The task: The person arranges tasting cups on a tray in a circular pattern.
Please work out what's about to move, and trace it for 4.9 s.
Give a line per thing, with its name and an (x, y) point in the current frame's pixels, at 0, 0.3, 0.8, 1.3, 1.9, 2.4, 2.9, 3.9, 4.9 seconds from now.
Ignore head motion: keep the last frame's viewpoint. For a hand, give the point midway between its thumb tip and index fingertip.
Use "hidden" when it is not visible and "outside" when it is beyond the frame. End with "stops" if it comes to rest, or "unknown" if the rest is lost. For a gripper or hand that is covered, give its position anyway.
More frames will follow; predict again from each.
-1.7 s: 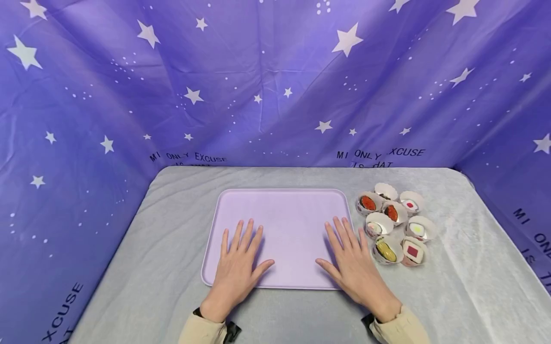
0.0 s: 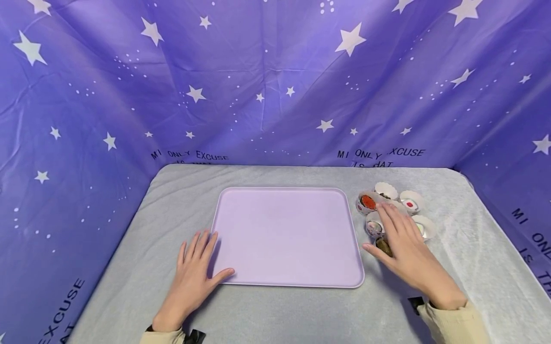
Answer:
right hand: (377, 227) (394, 223) (424, 219) (439, 219) (433, 228) (430, 227) (423, 227) (427, 227) (432, 223)

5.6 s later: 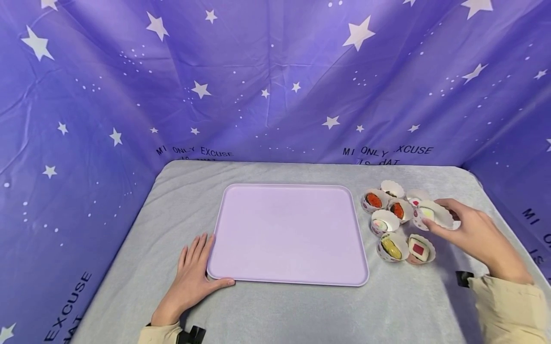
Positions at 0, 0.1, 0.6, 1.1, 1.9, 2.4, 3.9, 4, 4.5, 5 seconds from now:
paper cup with green-centered sushi: (433, 216) (432, 215) (411, 211) (390, 208) (352, 203) (332, 200) (309, 193) stops
right hand: (435, 214) (432, 213) (410, 207) (389, 206) (351, 201) (332, 198) (308, 193) (309, 193) (311, 190) (322, 190)

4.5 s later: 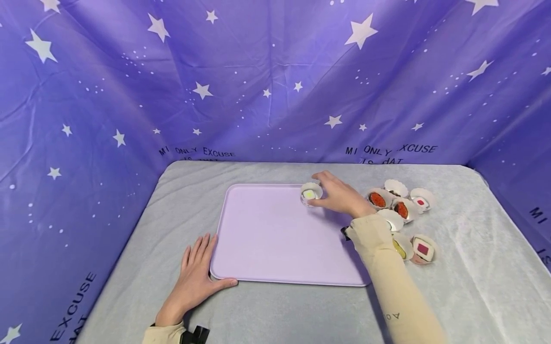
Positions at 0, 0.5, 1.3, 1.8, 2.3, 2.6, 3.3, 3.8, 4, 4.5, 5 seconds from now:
right hand: (314, 190) (324, 189) (348, 192) (370, 195) (390, 203) (399, 207) (420, 225) (424, 238) (423, 242) (422, 249) (421, 251)

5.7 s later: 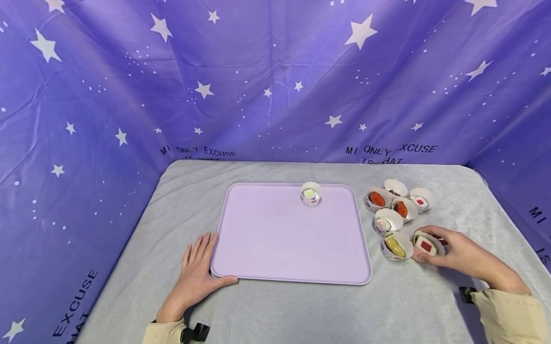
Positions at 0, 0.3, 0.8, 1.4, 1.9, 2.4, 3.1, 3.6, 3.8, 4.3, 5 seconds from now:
paper cup with red-square sushi: (428, 247) (432, 244) (434, 235) (422, 225) (405, 220) (386, 215) (355, 208) (339, 208) (336, 209) (330, 209) (326, 209)
right hand: (422, 248) (428, 245) (431, 237) (417, 227) (400, 218) (379, 211) (350, 208) (336, 209) (334, 209) (328, 211) (324, 210)

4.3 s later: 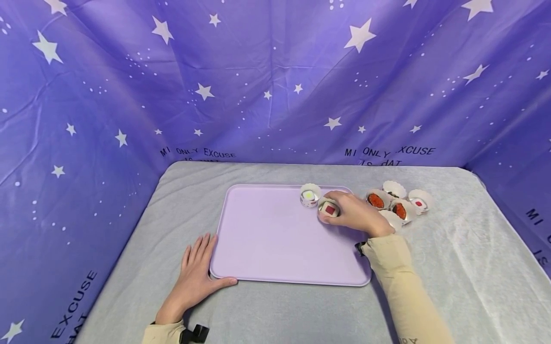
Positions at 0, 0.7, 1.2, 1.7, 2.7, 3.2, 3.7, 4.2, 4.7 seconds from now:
right hand: (327, 212) (323, 212) (324, 208) (336, 209) (374, 224) (390, 230) (399, 235) (406, 245) (402, 251)

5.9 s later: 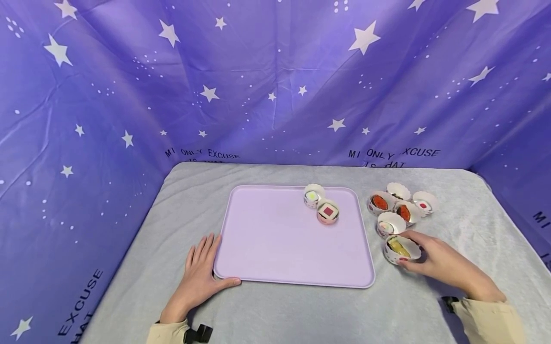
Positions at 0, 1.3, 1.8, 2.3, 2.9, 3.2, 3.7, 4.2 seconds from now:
paper cup with yellow sushi: (401, 249) (388, 232) (372, 229) (354, 232) (342, 232) (338, 233) stops
right hand: (402, 251) (390, 233) (374, 230) (357, 233) (344, 235) (341, 235) (338, 235) (338, 239)

